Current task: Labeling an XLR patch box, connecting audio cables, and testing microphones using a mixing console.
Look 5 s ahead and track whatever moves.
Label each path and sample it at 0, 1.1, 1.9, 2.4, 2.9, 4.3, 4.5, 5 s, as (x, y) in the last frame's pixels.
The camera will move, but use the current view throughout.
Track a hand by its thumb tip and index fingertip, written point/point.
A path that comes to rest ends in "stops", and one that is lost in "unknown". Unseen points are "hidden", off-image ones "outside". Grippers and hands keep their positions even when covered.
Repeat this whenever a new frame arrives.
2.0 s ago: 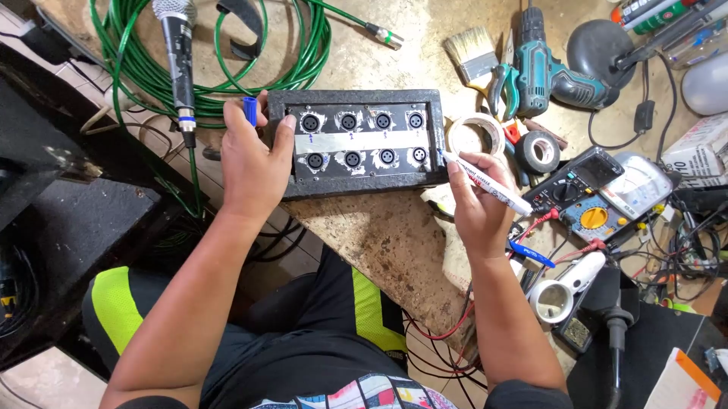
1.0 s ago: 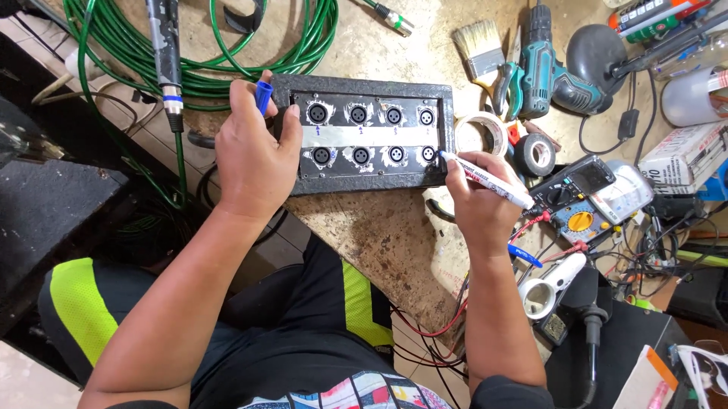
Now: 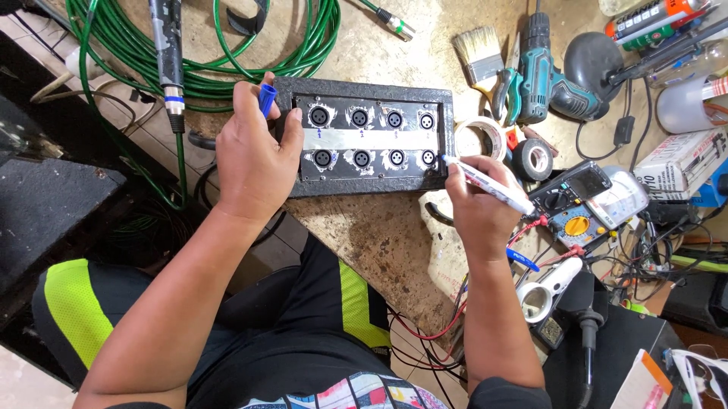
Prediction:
white marker pen: (490, 185) (490, 162) stops
right hand: (455, 165)/(464, 164) (451, 153)/(453, 154) (452, 151)/(453, 153) (453, 152)/(454, 153) (453, 154)/(455, 155) (453, 152)/(456, 153) (454, 153)/(454, 154) (457, 158)/(459, 158)

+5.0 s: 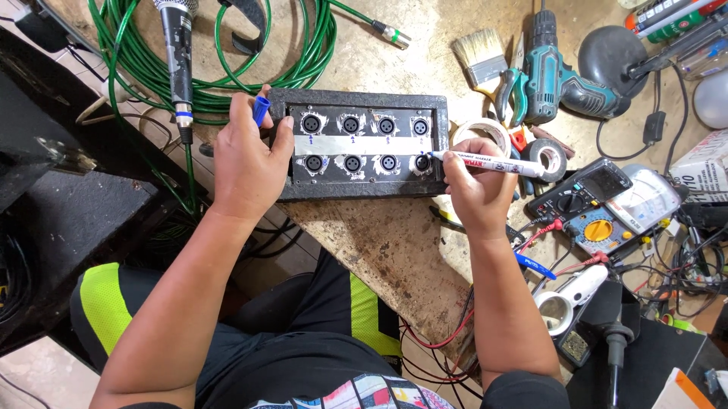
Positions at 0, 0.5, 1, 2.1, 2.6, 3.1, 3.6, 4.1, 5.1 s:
black XLR patch box: (359, 145) (361, 148) (369, 171) (372, 173) (371, 173) (375, 186) (373, 179) stops
white marker pen: (487, 162) (525, 169) (608, 245) (446, 232) (568, 252) (671, 371) (525, 236) (493, 235) (481, 230)
blue marker cap: (260, 110) (268, 115) (269, 168) (271, 171) (272, 171) (270, 195) (273, 165) stops
left hand: (288, 122)/(265, 126) (289, 126)/(270, 130) (286, 158)/(267, 169) (291, 160)/(273, 176) (289, 162)/(269, 176) (292, 180)/(272, 195) (293, 159)/(277, 176) stops
right hand: (450, 156)/(452, 157) (483, 149)/(481, 148) (575, 211)/(584, 197) (414, 205)/(423, 204) (541, 217)/(550, 215) (655, 339)/(676, 319) (495, 211)/(503, 200) (462, 207)/(468, 202) (452, 203)/(461, 201)

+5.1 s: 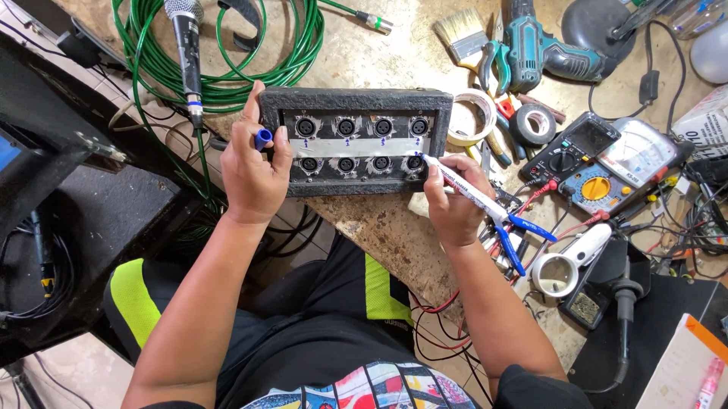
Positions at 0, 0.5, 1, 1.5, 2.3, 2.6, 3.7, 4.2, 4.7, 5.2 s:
white marker pen: (464, 187) (464, 188) (463, 188) (465, 186) (435, 195) (427, 197) (427, 192) (395, 188) stops
right hand: (434, 164)/(443, 162) (435, 166)/(443, 164) (435, 165)/(443, 162) (438, 163)/(445, 160) (404, 176)/(408, 169) (398, 178)/(405, 169) (397, 171)/(405, 166) (364, 168)/(372, 165) stops

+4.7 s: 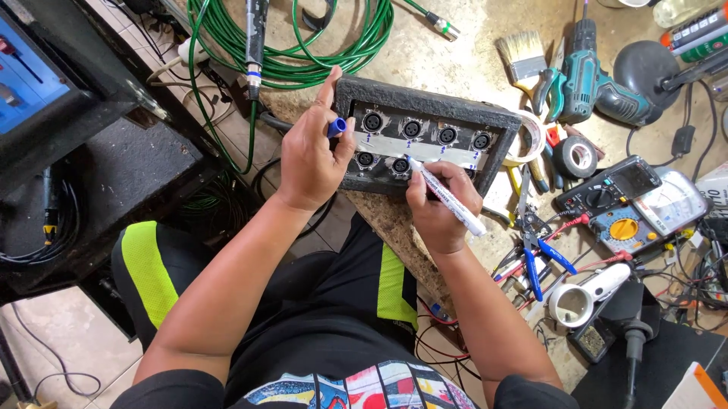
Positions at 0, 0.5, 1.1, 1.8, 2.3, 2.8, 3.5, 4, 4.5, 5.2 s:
black XLR patch box: (423, 142) (422, 143) (423, 142) (425, 139) (425, 132) (417, 128) stops
white marker pen: (446, 195) (446, 197) (407, 193) (399, 189) (429, 186) (541, 236) (454, 295) (420, 291) (520, 220) hidden
blue marker cap: (337, 127) (336, 128) (335, 127) (335, 126) (344, 102) (354, 109) (385, 233) (369, 259) (540, 172) hidden
left hand: (346, 122)/(333, 134) (348, 123)/(333, 134) (351, 123)/(334, 132) (350, 121)/(333, 129) (357, 106)/(336, 62) (373, 113)/(349, 109) (398, 229)/(369, 239) (381, 238)/(370, 255) (281, 246)/(260, 221) (200, 259)/(189, 250)
right hand: (418, 170)/(429, 167) (419, 171)/(429, 169) (382, 166)/(394, 164) (377, 163)/(391, 160) (410, 160)/(413, 160) (515, 203)/(514, 185) (424, 272)/(430, 258) (383, 279)/(388, 261) (535, 213)/(525, 194) (437, 29)/(448, 31)

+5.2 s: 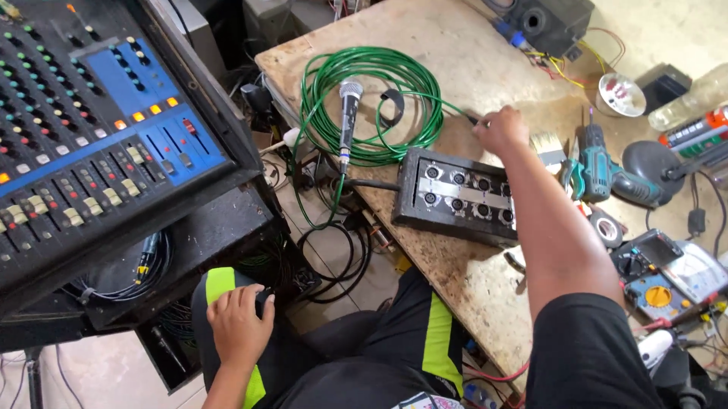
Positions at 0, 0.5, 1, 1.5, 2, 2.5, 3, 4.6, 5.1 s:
green cable with XLR plug: (479, 122) (467, 174) (464, 188) (554, 204) (551, 214) (524, 214) (520, 216) hidden (565, 204)
left hand: (270, 299)/(261, 291) (261, 301)/(252, 300) (262, 302)/(254, 302) (258, 306)/(251, 303) (264, 302)/(258, 299) (265, 303)/(257, 299) (266, 302)/(259, 299) (9, 265)/outside (347, 153)/(335, 143)
right hand: (474, 125)/(482, 127) (471, 168)/(454, 163) (469, 180)/(461, 177) (551, 187)/(558, 198) (558, 198)/(553, 204) (529, 210)/(527, 199) (531, 218)/(520, 207) unknown

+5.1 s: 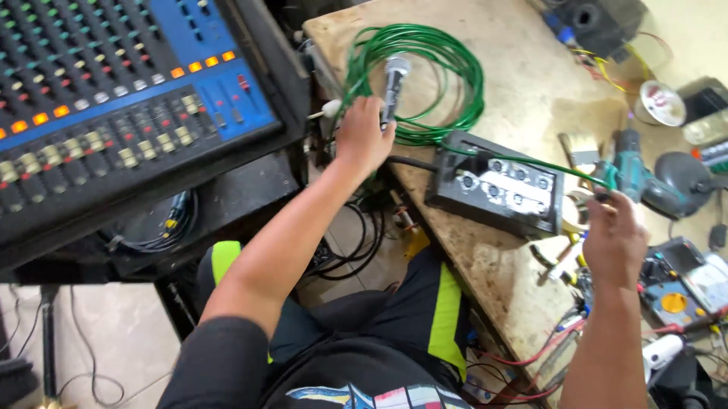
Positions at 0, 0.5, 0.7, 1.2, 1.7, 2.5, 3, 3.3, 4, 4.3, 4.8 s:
handheld microphone: (391, 91) (370, 97) (332, 155) (332, 204) (366, 272) (391, 342) outside outside outside outside outside
green cable with XLR plug: (603, 195) (590, 197) (577, 204) (559, 205) (555, 205) (543, 210) (543, 210) (543, 210) (543, 210) (551, 211) (554, 210)
left hand: (391, 125)/(380, 113) (382, 117)/(381, 108) (346, 175)/(350, 153) (344, 230)/(350, 218) (378, 295)/(385, 263) outside outside outside outside outside outside/(461, 404)
right hand: (593, 201)/(600, 198) (579, 207)/(585, 195) (568, 205)/(581, 193) (554, 206)/(555, 193) (552, 211)/(550, 198) (546, 234)/(577, 215) (521, 257)/(535, 250) (549, 228)/(562, 229) (561, 222)/(576, 217) (557, 220)/(571, 206) (550, 220)/(555, 208)

